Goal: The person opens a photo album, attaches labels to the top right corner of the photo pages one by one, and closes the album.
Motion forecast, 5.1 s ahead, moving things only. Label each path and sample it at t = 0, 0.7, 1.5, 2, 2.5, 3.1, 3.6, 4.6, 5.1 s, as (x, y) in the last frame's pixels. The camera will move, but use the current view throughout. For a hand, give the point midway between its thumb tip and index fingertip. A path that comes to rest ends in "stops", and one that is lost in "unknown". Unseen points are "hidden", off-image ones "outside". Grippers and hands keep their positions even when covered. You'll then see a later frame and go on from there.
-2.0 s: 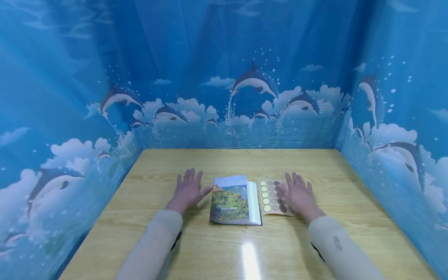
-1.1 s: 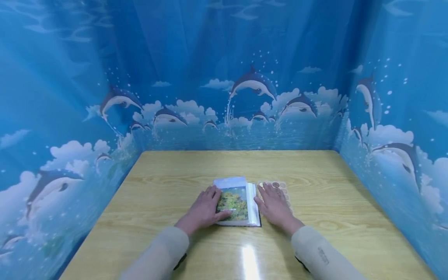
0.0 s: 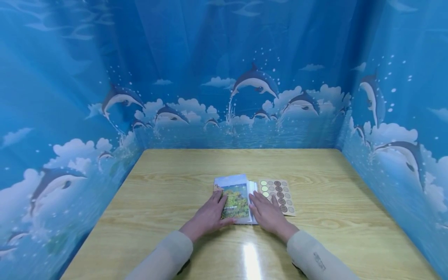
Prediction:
photo album: (236, 201) (234, 200) (230, 199) (219, 198) stops
left hand: (230, 207) (224, 204) (206, 198) (179, 192) (171, 201) (225, 207) (224, 208) (217, 205) (211, 202)

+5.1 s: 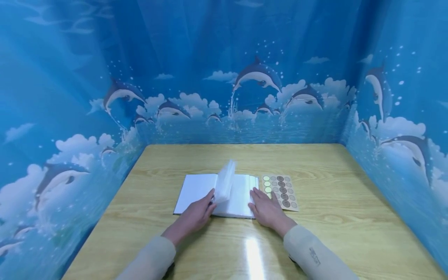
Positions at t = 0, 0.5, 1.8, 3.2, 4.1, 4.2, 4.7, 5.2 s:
left hand: (214, 197) (196, 187) (226, 205) (214, 199) (185, 187) (184, 189) (183, 199) (184, 204)

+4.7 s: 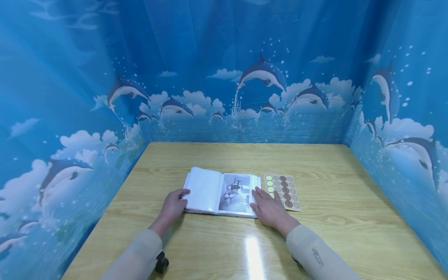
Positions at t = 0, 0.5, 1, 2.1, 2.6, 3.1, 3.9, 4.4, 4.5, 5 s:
sheet of round stickers: (282, 192) (282, 192) (282, 192) (282, 192) (282, 192) (282, 192) (283, 188) (282, 170) (281, 169) (278, 169)
left hand: (185, 197) (187, 202) (207, 191) (228, 201) (239, 195) (269, 191) (277, 191) (274, 171) (273, 172) (269, 184)

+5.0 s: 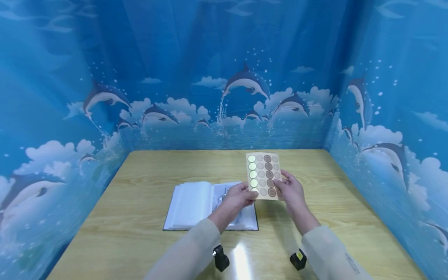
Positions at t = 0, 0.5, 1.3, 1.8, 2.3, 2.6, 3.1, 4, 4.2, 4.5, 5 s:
sheet of round stickers: (265, 176) (264, 179) (263, 179) (250, 177) (250, 178) (248, 179) (251, 180) (261, 182) (263, 189) (275, 197) (277, 201)
round gold sticker: hidden hidden hidden (252, 192) (253, 192) (254, 192) (255, 192) (267, 192) (280, 184) (280, 185) (274, 187)
left hand: (256, 190) (259, 197) (259, 197) (255, 193) (256, 194) (256, 195) (256, 195) (260, 197) (265, 202) (273, 209) (263, 202)
right hand: (277, 175) (278, 177) (278, 179) (259, 191) (257, 194) (258, 195) (260, 193) (274, 189) (283, 184) (283, 185) (276, 186)

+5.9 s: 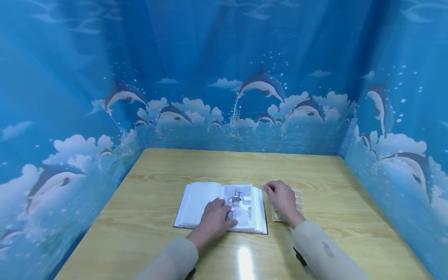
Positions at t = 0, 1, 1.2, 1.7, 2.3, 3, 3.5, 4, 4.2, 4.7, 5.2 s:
round gold sticker: (263, 187) (248, 185) (247, 185) (245, 190) (245, 189) hidden hidden hidden hidden hidden hidden
right hand: (265, 186) (248, 184) (247, 185) (244, 190) (242, 196) stops

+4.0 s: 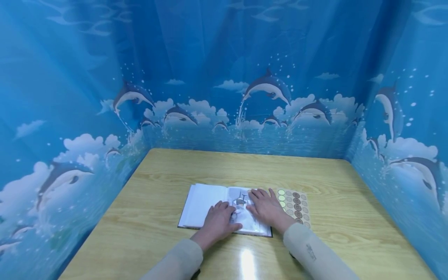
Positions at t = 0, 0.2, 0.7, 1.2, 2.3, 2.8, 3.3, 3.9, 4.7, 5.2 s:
left hand: (237, 217) (237, 216) (237, 217) (237, 217) (237, 217) (240, 219) (239, 223) (239, 221) (246, 207) (242, 205)

